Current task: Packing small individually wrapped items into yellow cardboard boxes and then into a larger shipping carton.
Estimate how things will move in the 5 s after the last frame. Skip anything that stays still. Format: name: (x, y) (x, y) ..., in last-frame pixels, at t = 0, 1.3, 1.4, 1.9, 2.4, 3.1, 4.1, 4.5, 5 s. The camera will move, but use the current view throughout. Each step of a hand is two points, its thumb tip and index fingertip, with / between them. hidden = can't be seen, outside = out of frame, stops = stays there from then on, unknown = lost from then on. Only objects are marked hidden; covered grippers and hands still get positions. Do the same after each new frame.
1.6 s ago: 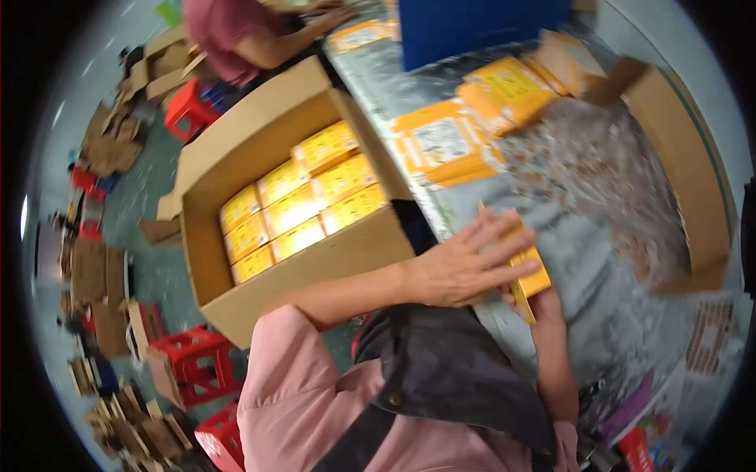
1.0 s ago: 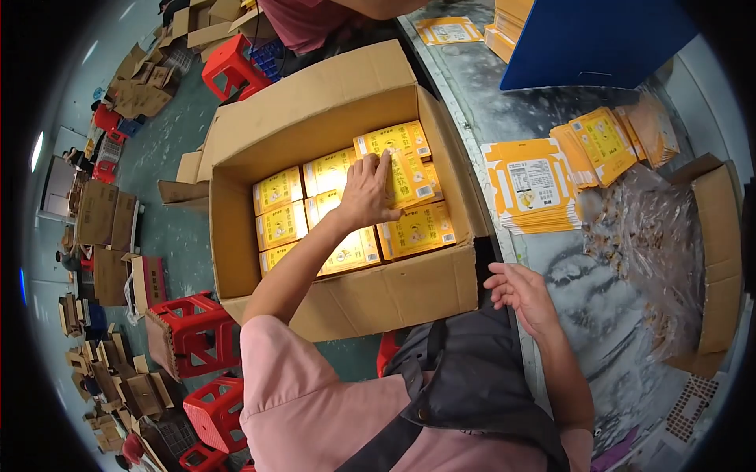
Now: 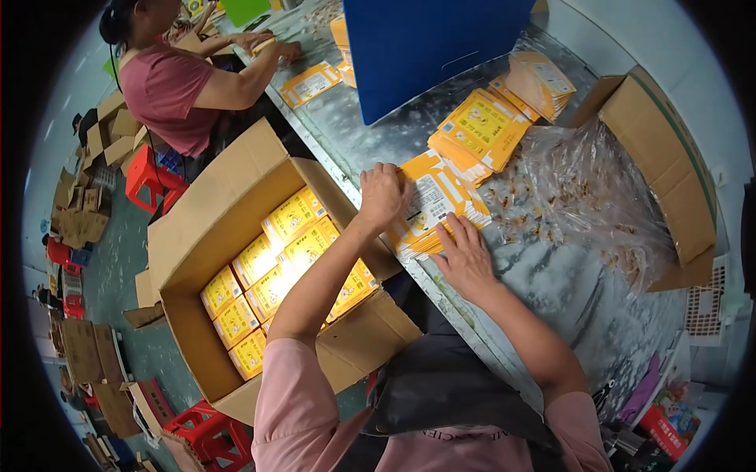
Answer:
yellow cardboard box: (425, 203) (545, 303) (547, 303) (540, 309) (538, 332) (528, 336) (509, 299) (476, 301) (477, 311)
bunch of wrapped candies: hidden hidden hidden hidden hidden hidden (565, 307) (565, 307) (538, 327)
left hand: (408, 181)/(395, 169) (527, 302)/(514, 282) (530, 306)/(514, 282) (526, 308)/(518, 279) (526, 310)/(523, 307) (524, 312)/(517, 310) (486, 326)/(528, 275) (461, 334)/(481, 275) (464, 343)/(478, 282)
right hand: (436, 256)/(443, 226) (548, 314)/(547, 302) (547, 312)/(545, 301) (565, 315)/(574, 286) (573, 318)/(557, 308) (550, 311)/(546, 315) (602, 306)/(606, 291) (586, 330)/(598, 315) (561, 328)/(576, 309)

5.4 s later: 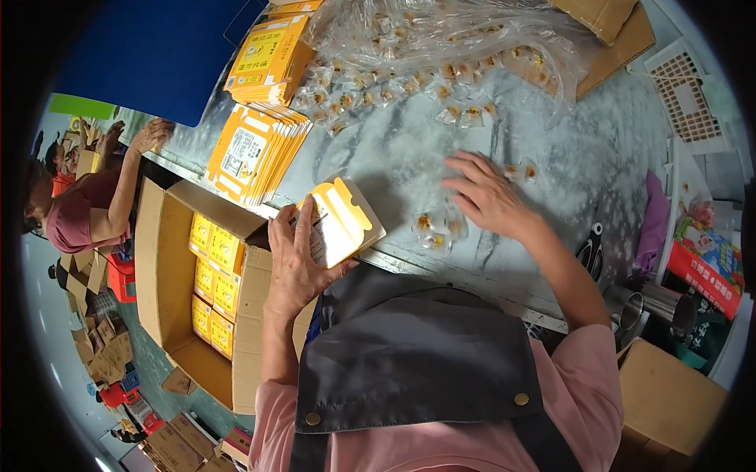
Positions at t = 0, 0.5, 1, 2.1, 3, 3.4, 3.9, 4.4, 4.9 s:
yellow cardboard box: (334, 225) (383, 232) (395, 217) (385, 210) (420, 192) (421, 205) (411, 214) (416, 217) (395, 197)
bunch of wrapped candies: (446, 216) (455, 234) (458, 215) (435, 196) hidden hidden hidden hidden hidden
left hand: (350, 266)/(312, 200) (379, 273)/(387, 201) (394, 256)/(400, 184) (391, 247)/(388, 177) (390, 184)/(373, 150) (379, 190)/(385, 189) (373, 190)/(373, 186) (404, 208)/(384, 208) (365, 189)/(318, 165)
right hand: (454, 207)/(445, 179) (465, 271)/(463, 194) (464, 249)/(471, 188) (467, 184)/(460, 171) (452, 176)/(445, 150) (461, 180)/(444, 182) (443, 179)/(428, 167) (433, 185)/(438, 194) (427, 190)/(444, 141)

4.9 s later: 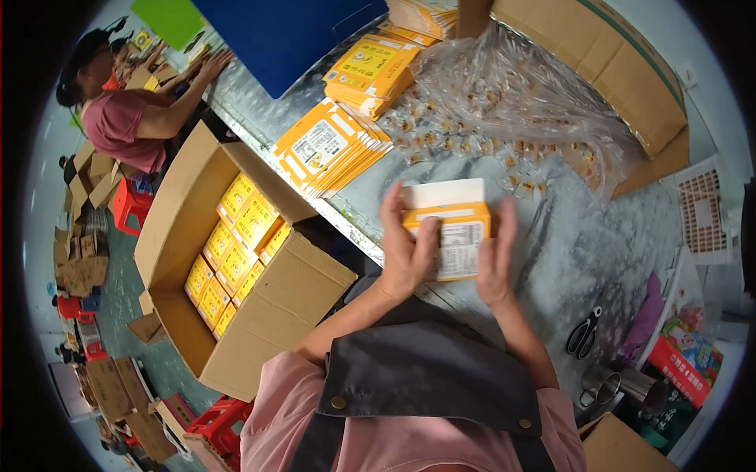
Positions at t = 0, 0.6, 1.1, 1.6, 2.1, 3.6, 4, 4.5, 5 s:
yellow cardboard box: (449, 236) (396, 243) (246, 233) (272, 240) stops
yellow cardboard box: (317, 144) (317, 144) (317, 144) (317, 144) (317, 144) (467, 230) (455, 234) (455, 254) (448, 257)
left hand: (433, 221)/(397, 185) (370, 290)/(369, 221) (264, 263)/(232, 224) (280, 245)/(252, 231) (284, 165)/(262, 148) (435, 225)/(430, 211) (427, 227)/(416, 192) (431, 224)/(428, 222) (426, 221)/(426, 229)
right hand: (483, 239)/(504, 204) (401, 219)/(359, 231) (311, 220)/(307, 234) (356, 209)/(350, 216) (351, 160)/(357, 140) (461, 235)/(465, 216) (485, 237)/(498, 203) (495, 230)/(479, 225) (483, 228)/(473, 228)

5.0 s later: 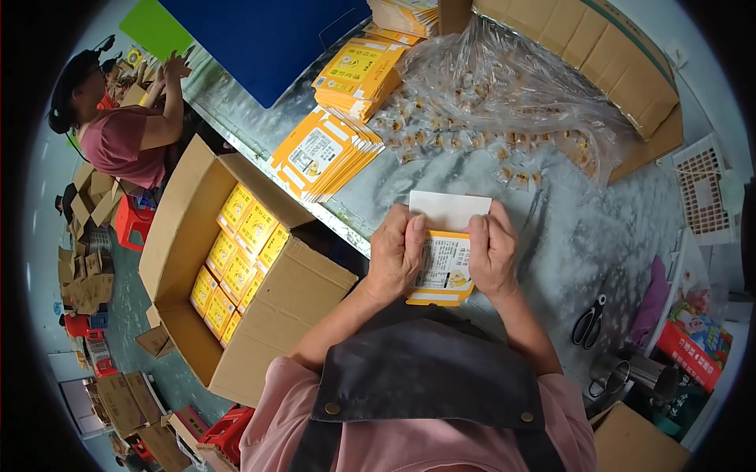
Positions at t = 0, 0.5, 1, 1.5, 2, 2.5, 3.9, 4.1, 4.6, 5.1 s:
yellow cardboard box: (445, 253) (417, 214) (435, 232) (420, 246) (404, 244) (404, 246) (442, 224) (427, 222) (429, 204) (468, 220)
bunch of wrapped candies: hidden (519, 176) (521, 179) (506, 237) (491, 219) (485, 229) (493, 230) (471, 226) hidden hidden
left hand: (420, 219)/(422, 226) (385, 204)/(361, 182) (435, 273)/(443, 211) (421, 286)/(433, 219) (414, 282)/(409, 215) (419, 280)/(410, 217) (443, 264)/(456, 199) (433, 262)/(440, 196) (441, 243)/(422, 179) (447, 216)/(434, 177)
right hand: (478, 222)/(469, 222) (450, 227)/(458, 198) (503, 186)/(509, 169) (477, 160)/(479, 140) (470, 199)/(474, 184) (418, 159)/(418, 139) (489, 251)/(501, 215) (475, 236)/(467, 220) (476, 217)/(487, 194) (500, 218)/(505, 187)

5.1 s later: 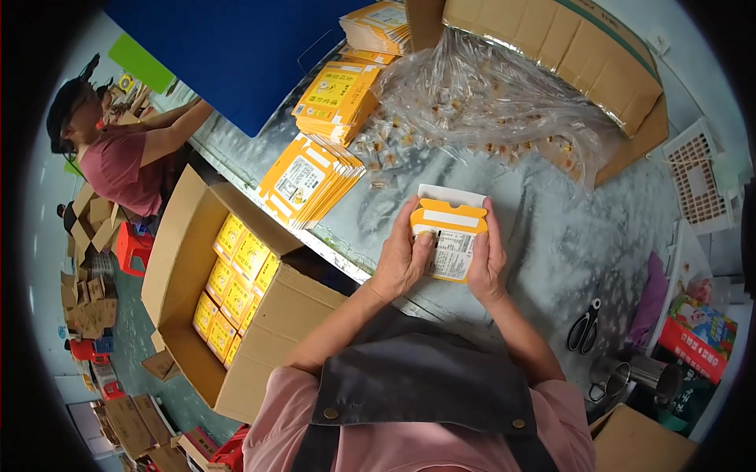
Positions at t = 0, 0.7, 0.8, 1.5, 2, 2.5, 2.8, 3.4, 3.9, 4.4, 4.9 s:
yellow cardboard box: (449, 238) (435, 263) (436, 264) (431, 262) (396, 250) (361, 214) (296, 259) (209, 284) (222, 273) (213, 275) (213, 275)
left hand: (428, 235)/(413, 198) (412, 232)/(411, 238) (418, 236)/(414, 242) (439, 262)/(415, 246) (409, 259)/(362, 222) (283, 246)/(265, 220) (301, 297)/(263, 240) (227, 301)/(193, 272) (239, 288)/(216, 261) (224, 251)/(210, 234) (290, 170)/(282, 160)
right hand: (482, 233)/(485, 202) (464, 234)/(456, 236) (462, 235)/(457, 244) (457, 236)/(453, 241) (418, 231)/(434, 202) (372, 197)/(359, 209) (315, 226)/(305, 238) (287, 241)/(288, 257) (292, 246)/(294, 261) (307, 214)/(311, 203) (330, 202)/(337, 164)

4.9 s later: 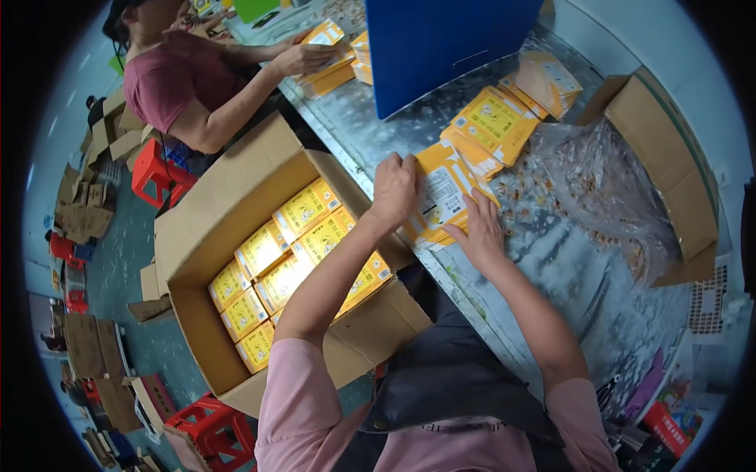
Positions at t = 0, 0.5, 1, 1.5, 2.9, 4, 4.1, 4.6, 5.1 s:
yellow cardboard box: (437, 196) (509, 247) (548, 307) (541, 323) (506, 279) (492, 301) (491, 301) (486, 303) (512, 316)
bunch of wrapped candies: hidden hidden hidden hidden (535, 321) (535, 321) (535, 321) (529, 322) (548, 338)
left hand: (418, 178)/(412, 163) (482, 236)/(466, 223) (531, 301)/(520, 265) (532, 287)/(524, 289) (473, 314)/(520, 263) (475, 332)/(495, 273) (475, 333)/(494, 274) (474, 333)/(486, 274) (490, 346)/(521, 289)
right hand: (448, 227)/(470, 194) (525, 244)/(524, 234) (567, 304)/(579, 279) (565, 304)/(552, 302) (604, 304)/(609, 291) (569, 287)/(573, 273) (562, 303)/(568, 287) (525, 316)/(541, 284) (535, 360)/(559, 324)

